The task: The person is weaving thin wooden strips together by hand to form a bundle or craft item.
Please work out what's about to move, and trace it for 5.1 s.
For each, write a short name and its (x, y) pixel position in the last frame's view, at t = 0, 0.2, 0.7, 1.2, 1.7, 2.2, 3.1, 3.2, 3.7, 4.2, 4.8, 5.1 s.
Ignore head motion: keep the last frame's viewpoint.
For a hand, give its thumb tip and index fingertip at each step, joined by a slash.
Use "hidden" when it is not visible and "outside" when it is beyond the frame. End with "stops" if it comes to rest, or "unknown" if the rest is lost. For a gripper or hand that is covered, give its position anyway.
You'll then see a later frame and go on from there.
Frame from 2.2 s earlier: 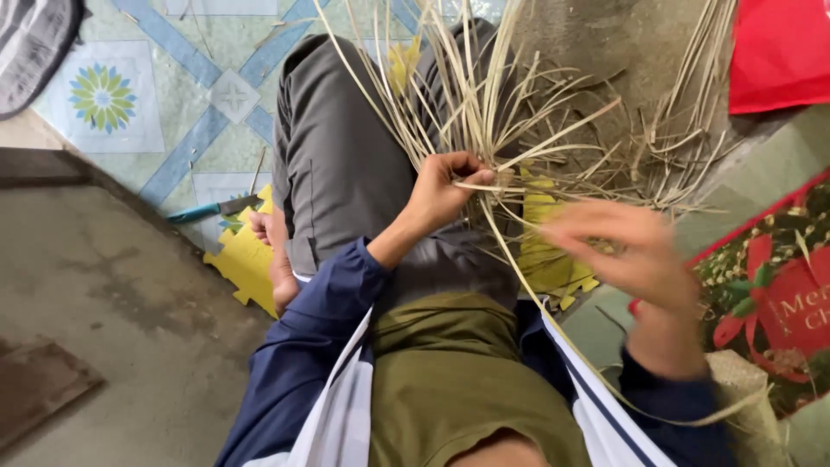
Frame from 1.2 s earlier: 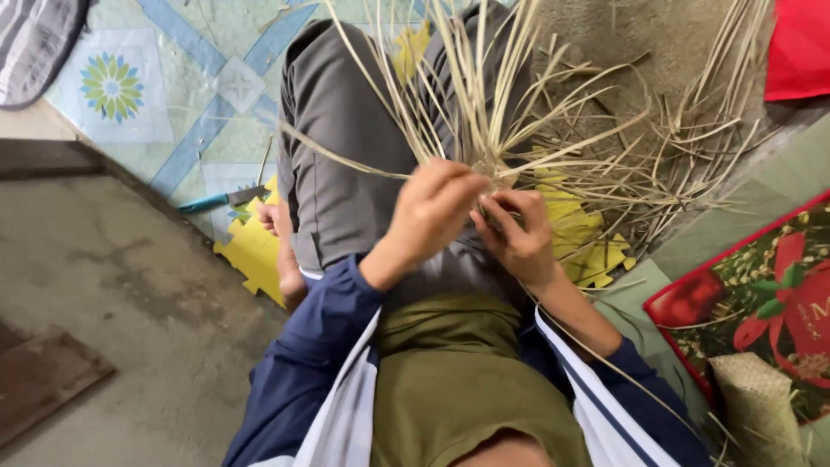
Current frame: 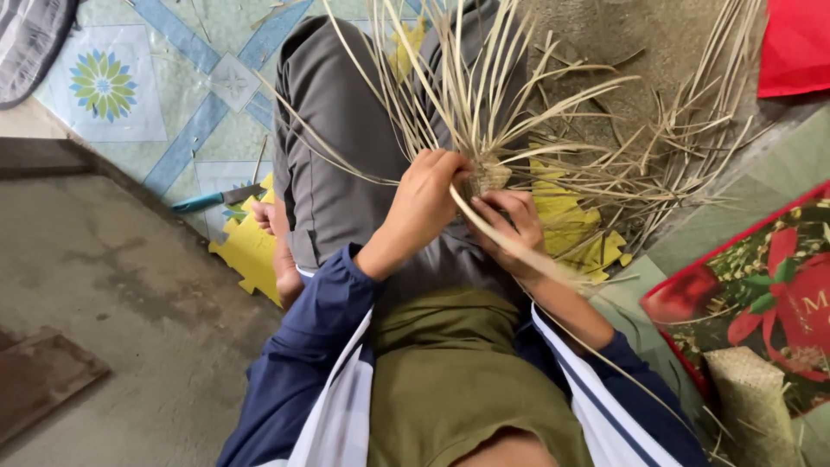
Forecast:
left hand: (469, 176)/(466, 173) (472, 179)/(467, 179) (480, 182)/(479, 184) (482, 192)/(477, 194) (483, 193)/(478, 197) (489, 194)/(485, 189) (483, 180)/(481, 182) (483, 183)/(481, 183) (487, 180)/(485, 182) (485, 184)/(483, 177) (479, 179)/(482, 176) (475, 173)/(475, 176)
right hand: (468, 206)/(474, 196) (468, 209)/(474, 197) (485, 178)/(487, 168) (484, 200)/(484, 200) (485, 221)/(491, 192) (496, 192)/(493, 190) (488, 205)/(489, 200) (487, 205)/(486, 203) (493, 177)/(500, 173) (490, 186)/(485, 179) (486, 178)/(490, 174) (484, 174)/(485, 171)

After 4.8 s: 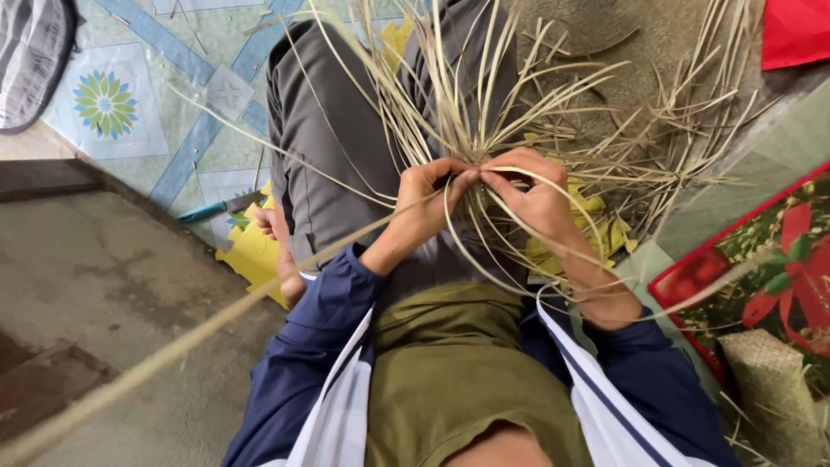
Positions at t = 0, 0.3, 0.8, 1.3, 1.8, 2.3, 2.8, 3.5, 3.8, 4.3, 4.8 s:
partly woven strip basket: (477, 173) (474, 172) (478, 173) (476, 173) (491, 121) (501, 152) (485, 163) (490, 163) (493, 161) (493, 155) (496, 162)
left hand: (472, 176)/(475, 173) (467, 170)/(469, 174) (473, 183)/(469, 186) (477, 190)/(473, 187) (483, 112)/(484, 113) (490, 160)/(489, 163) (301, 94)/(319, 103) (489, 167)/(480, 162) (492, 167)/(487, 161) stops
right hand: (480, 175)/(483, 170) (477, 170)/(478, 167) (491, 203)/(481, 189) (477, 175)/(482, 174) (553, 233)/(544, 217) (754, 201)/(769, 187) (467, 199)/(465, 184) (500, 176)/(492, 163) (503, 160)/(495, 161) (490, 161)/(489, 148) (509, 158)/(508, 154)

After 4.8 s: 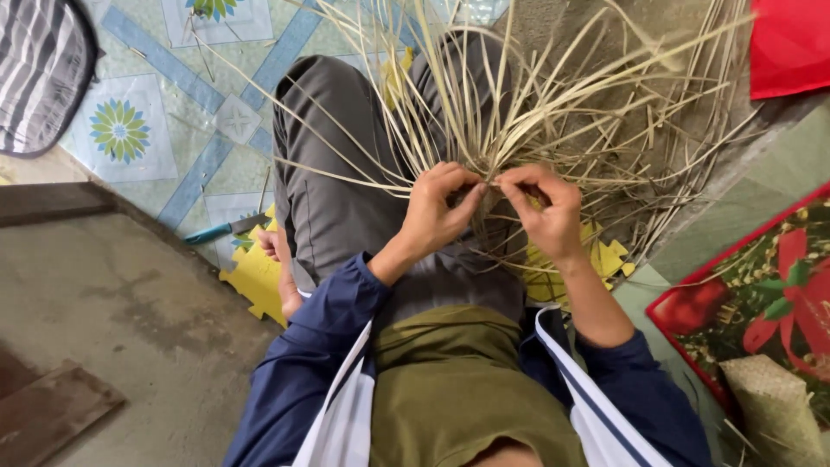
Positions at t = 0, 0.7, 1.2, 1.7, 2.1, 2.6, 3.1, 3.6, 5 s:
left hand: (484, 189)/(483, 187) (484, 198)/(482, 180) (476, 187)/(477, 183) (480, 190)/(479, 189) (478, 190)/(476, 189) (479, 192)/(479, 191) (477, 190)/(476, 191) (470, 191)/(475, 192) (471, 200)/(466, 193)
right hand: (500, 181)/(499, 177) (497, 189)/(479, 184) (480, 176)/(486, 171) (484, 183)/(492, 180) (488, 186)/(493, 179) (484, 188)/(490, 180) (480, 187)/(487, 184) (479, 204)/(480, 205) (487, 255)/(494, 243)

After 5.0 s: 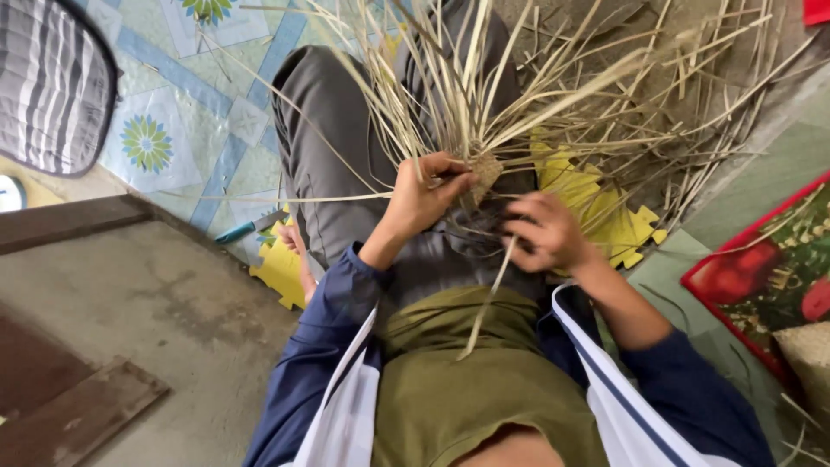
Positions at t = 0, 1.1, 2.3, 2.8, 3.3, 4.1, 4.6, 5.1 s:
left hand: (473, 182)/(468, 175) (473, 170)/(471, 172) (468, 170)/(464, 189) (472, 170)/(461, 193) (465, 173)/(464, 178) (464, 172)/(468, 171) (464, 171)/(468, 175) (460, 166)/(461, 169)
right hand: (500, 237)/(507, 223) (490, 183)/(477, 173) (469, 151)/(479, 153) (467, 157)/(479, 160) (477, 159)/(476, 156) (470, 165)/(473, 159) (468, 160)/(470, 157) (465, 207)/(508, 163)

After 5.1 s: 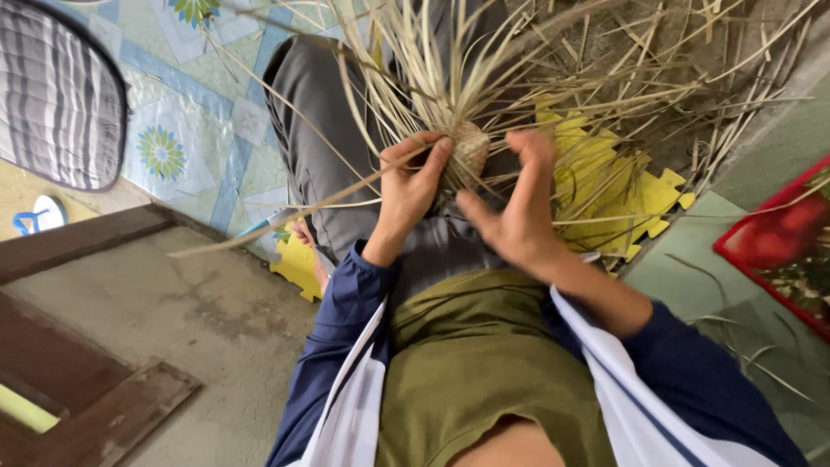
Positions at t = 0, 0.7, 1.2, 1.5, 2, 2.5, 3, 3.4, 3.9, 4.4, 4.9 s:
partly woven strip basket: (464, 145) (449, 146) (465, 129) (466, 125) (468, 132) (465, 124) (470, 133) (472, 130) (482, 136) (474, 130) (481, 129)
left hand: (450, 146)/(453, 148) (431, 128)/(431, 129) (445, 118)/(453, 114) (463, 107)/(459, 104) (459, 174)/(462, 114) (460, 157)/(453, 111) (455, 169)/(450, 131) (462, 178)/(455, 176) (456, 181)/(461, 166) (462, 160)/(456, 155) (459, 162)/(458, 152)
right hand: (461, 188)/(500, 136) (464, 224)/(486, 233) (457, 209)/(486, 148) (466, 182)/(454, 155) (505, 139)/(473, 126) (461, 156)/(463, 119) (457, 162)/(464, 110) (453, 164)/(475, 92) (504, 184)/(477, 142) (499, 143)/(495, 125) (496, 140)/(505, 127)

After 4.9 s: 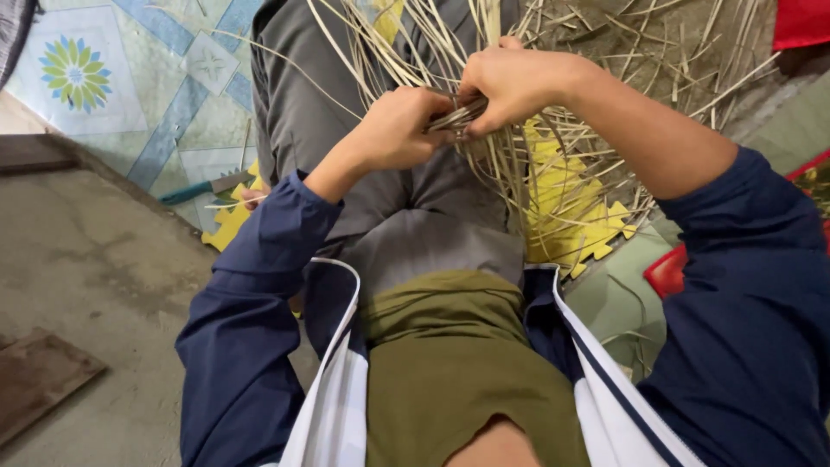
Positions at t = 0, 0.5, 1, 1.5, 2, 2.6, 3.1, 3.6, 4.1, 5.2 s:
partly woven strip basket: (467, 114) (466, 114) (466, 114) (468, 111) (476, 110) (479, 102) (480, 101) (482, 100) (479, 99) (457, 103)
left hand: (440, 140)/(440, 131) (444, 144)/(440, 131) (444, 142)/(438, 132) (446, 141)/(444, 128) (455, 138)/(450, 124) (456, 127)/(456, 117) (462, 126)/(454, 121) (459, 129)/(459, 116) (461, 131)/(454, 118) (454, 137)/(458, 110)
right hand: (476, 129)/(486, 119) (475, 134)/(484, 125) (484, 130)/(492, 125) (481, 133)/(491, 125) (489, 131)/(502, 121) (489, 116)/(498, 110) (486, 117)/(495, 116) (490, 122)/(496, 108) (487, 119)/(492, 108) (465, 131)/(471, 111)

